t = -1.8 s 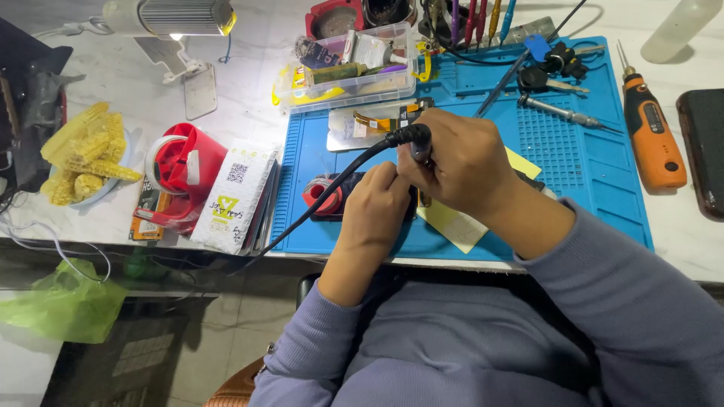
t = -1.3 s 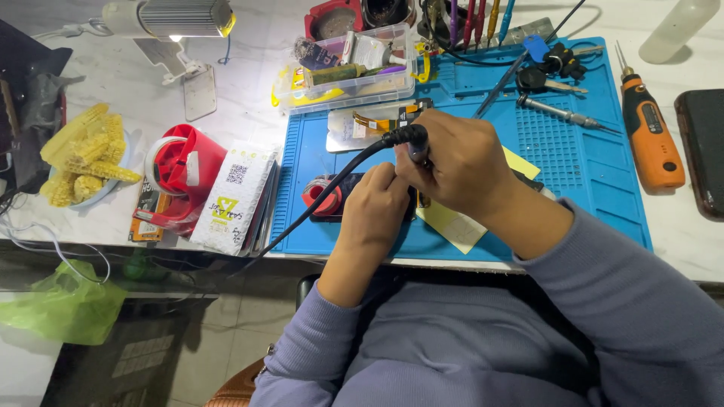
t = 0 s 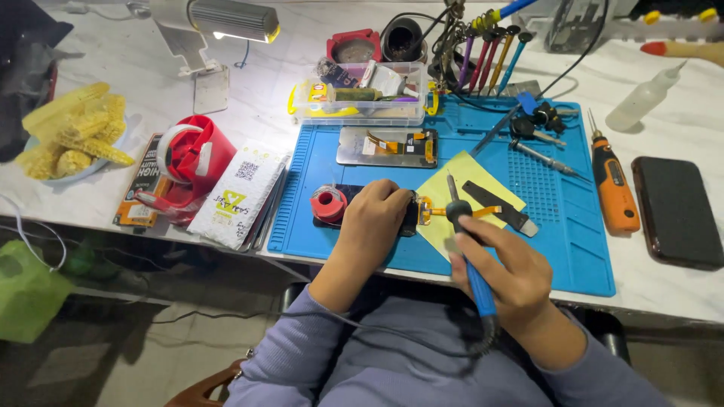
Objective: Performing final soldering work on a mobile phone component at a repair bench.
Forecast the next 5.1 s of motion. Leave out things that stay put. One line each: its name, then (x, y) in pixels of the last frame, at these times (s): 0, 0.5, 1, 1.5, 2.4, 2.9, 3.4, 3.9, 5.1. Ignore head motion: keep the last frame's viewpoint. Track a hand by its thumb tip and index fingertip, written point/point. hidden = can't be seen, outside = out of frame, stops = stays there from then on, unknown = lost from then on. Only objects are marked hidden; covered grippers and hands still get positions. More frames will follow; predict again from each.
blue-handled soldering iron with black collar: (468, 251) (454, 275) stops
left hand: (401, 200)/(405, 197) (398, 200)/(402, 202) (395, 199)/(395, 213) (393, 200)/(397, 213) stops
right hand: (453, 250)/(455, 240) (447, 287)/(448, 270) (439, 285)/(438, 271) (440, 286)/(438, 272) (441, 284)/(440, 269) (442, 284)/(440, 270) (441, 285)/(438, 271) (444, 287)/(445, 271) (443, 283)/(444, 267)

